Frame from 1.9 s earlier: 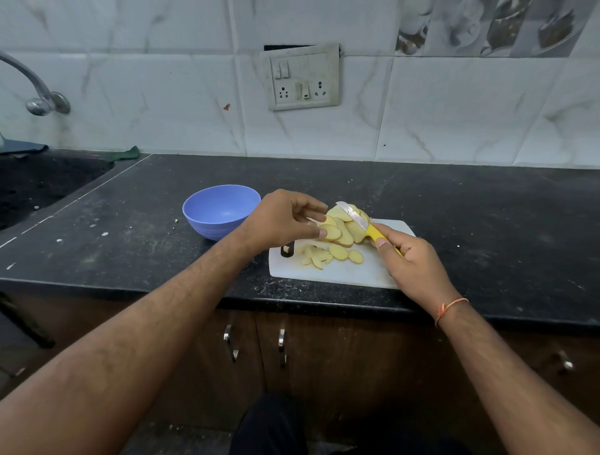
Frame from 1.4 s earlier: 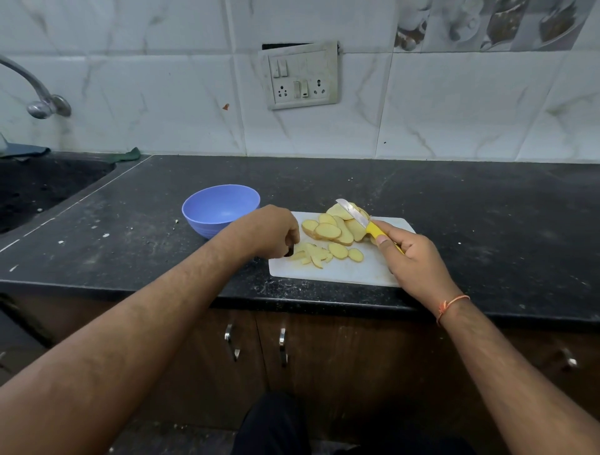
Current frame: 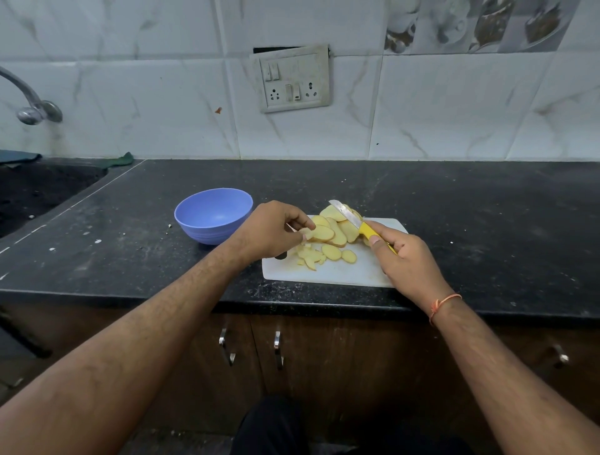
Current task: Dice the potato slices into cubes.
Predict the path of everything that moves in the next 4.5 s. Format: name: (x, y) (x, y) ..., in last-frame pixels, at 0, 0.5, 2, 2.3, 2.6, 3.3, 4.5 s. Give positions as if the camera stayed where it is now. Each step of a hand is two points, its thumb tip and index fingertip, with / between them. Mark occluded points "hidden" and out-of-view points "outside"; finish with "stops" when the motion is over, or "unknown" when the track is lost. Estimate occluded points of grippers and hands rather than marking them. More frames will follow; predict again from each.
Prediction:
left hand: (303, 234)/(311, 230) (299, 232)/(314, 233) (317, 246)/(318, 248) (311, 235)/(311, 239) (314, 229)/(322, 233) (317, 258)/(312, 248) (319, 229)/(324, 218)

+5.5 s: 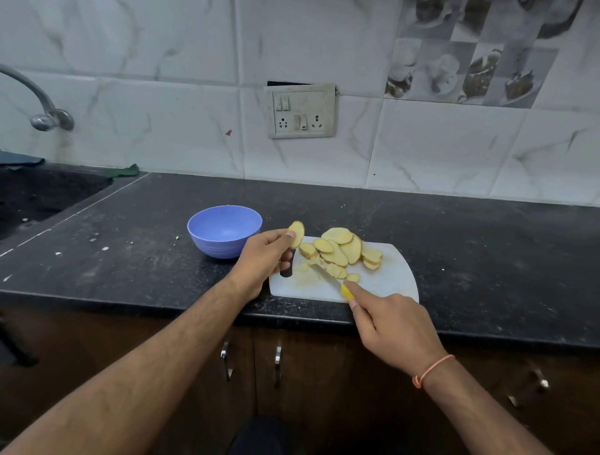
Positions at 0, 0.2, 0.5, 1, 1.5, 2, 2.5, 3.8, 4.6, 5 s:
yellow-handled knife: (341, 287) (338, 291) (332, 285) (334, 283) (327, 283) (322, 281) (318, 282) (310, 286) (346, 301) (347, 303)
oval potato slice: (296, 234) (296, 242) (292, 257) (293, 274) (302, 279) (304, 280) (306, 280) (305, 279) stops
left hand: (293, 232)/(299, 235) (291, 239)/(298, 238) (290, 257)/(289, 270) (284, 283)/(292, 258) (306, 285)/(301, 263) (304, 286)/(300, 269) (307, 286)/(300, 269) (299, 284)/(296, 276) (324, 285)/(293, 280) (315, 281)/(303, 274)
right hand: (354, 299)/(344, 273) (350, 300)/(339, 277) (342, 293)/(333, 270) (343, 287)/(333, 269) (333, 285)/(328, 282) (326, 280)/(323, 279) (323, 282)/(321, 285) (311, 293)/(311, 282) (352, 307)/(344, 305) (353, 309)/(344, 284)

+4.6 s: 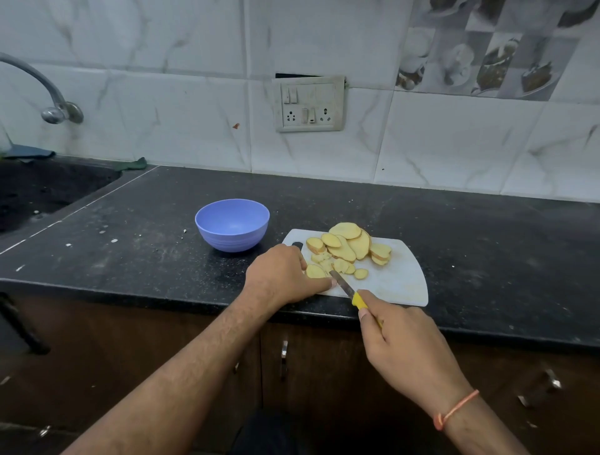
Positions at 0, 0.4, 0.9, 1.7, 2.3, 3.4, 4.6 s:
yellow-handled knife: (355, 296) (356, 298) (346, 295) (348, 288) (335, 293) (344, 305) (324, 294)
left hand: (332, 280)/(301, 275) (323, 276)/(310, 268) (292, 272)/(302, 268) (314, 278)/(310, 264) (313, 277)/(309, 264) (309, 281)/(305, 262) (301, 281)/(299, 262)
right hand: (361, 303)/(352, 300) (362, 305)/(353, 279) (353, 302)/(347, 272) (355, 297)/(349, 269) (344, 311)/(338, 276) (352, 326)/(344, 295) (330, 310)/(323, 278)

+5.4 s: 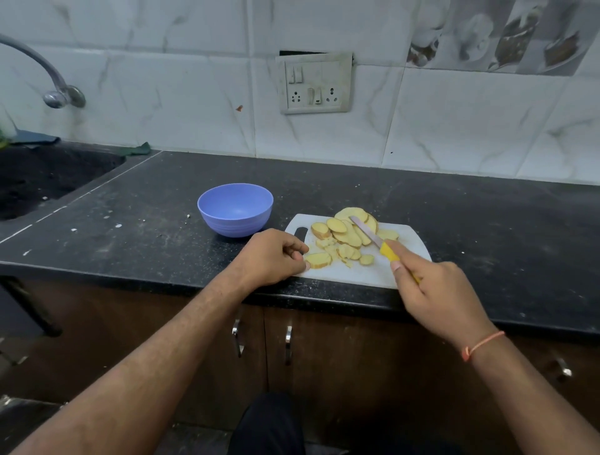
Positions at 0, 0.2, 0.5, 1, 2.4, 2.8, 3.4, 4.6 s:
yellow-handled knife: (383, 247) (386, 240) (386, 240) (387, 239) (387, 243) (365, 256) (343, 262) (338, 269)
oval potato slice: (319, 260) (321, 258) (336, 255) (343, 255) stops
round potato slice: (320, 229) (320, 229) (320, 229) (321, 228) (312, 259) (312, 259) (319, 259) (319, 260)
left hand: (303, 264)/(308, 253) (308, 261)/(313, 252) (323, 255)/(327, 246) (315, 228)/(322, 210) (324, 279)/(314, 256) (306, 270)/(311, 250) (318, 268)/(312, 247) (316, 269)/(311, 250)
right hand: (398, 263)/(388, 237) (401, 251)/(392, 229) (402, 249)/(392, 229) (403, 251)/(394, 229) (402, 252)/(395, 229) (377, 263)/(363, 244) (350, 265)/(344, 256) (342, 274)/(338, 252)

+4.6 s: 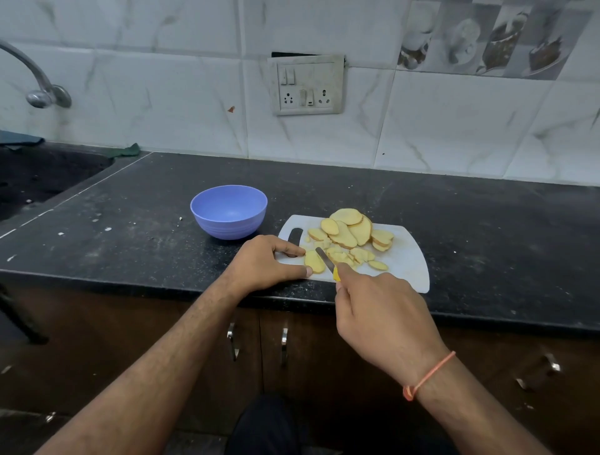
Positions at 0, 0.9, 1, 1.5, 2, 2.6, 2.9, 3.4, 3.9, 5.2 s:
yellow-handled knife: (335, 270) (336, 289) (336, 279) (317, 271) (339, 284) (356, 289) (357, 288) (356, 288) (351, 280) (345, 277)
round potato slice: (314, 262) (315, 261) (314, 262) (314, 260) (314, 261) (304, 250) (301, 251) (305, 252) (307, 260) (305, 261)
left hand: (312, 271)/(306, 252) (312, 269)/(306, 252) (311, 268)/(306, 252) (308, 269)/(304, 251) (307, 269)/(305, 254) (306, 258)/(309, 238) (305, 260)/(298, 215) (304, 256)/(300, 242) (308, 266)/(308, 245) (303, 269)/(299, 254)
right hand: (339, 276)/(334, 253) (341, 298)/(338, 284) (339, 286)/(336, 277) (320, 289)/(319, 251) (344, 299)/(338, 267) (363, 301)/(354, 275) (365, 299)/(355, 276) (364, 298)/(356, 269) (359, 292)/(352, 261) (351, 294)/(347, 263)

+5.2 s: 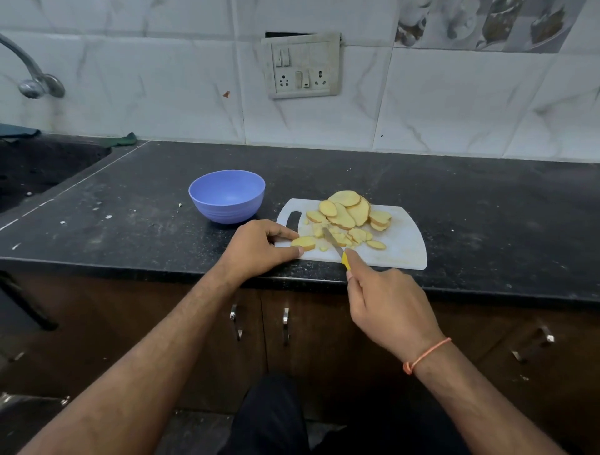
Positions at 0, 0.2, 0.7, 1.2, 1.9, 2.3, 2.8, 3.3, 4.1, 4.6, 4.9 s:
yellow-handled knife: (343, 255) (336, 257) (321, 254) (327, 271) (329, 257) (326, 250) (316, 257) (348, 267) (333, 255) (324, 258) (316, 261)
right hand: (349, 271)/(345, 241) (343, 273)/(339, 243) (325, 267)/(323, 240) (337, 289)/(330, 255) (338, 273)/(332, 243) (332, 263)/(328, 236) (324, 271)/(318, 242) (359, 286)/(350, 253) (343, 271)/(336, 241) (332, 274)/(326, 243) (325, 280)/(319, 244)

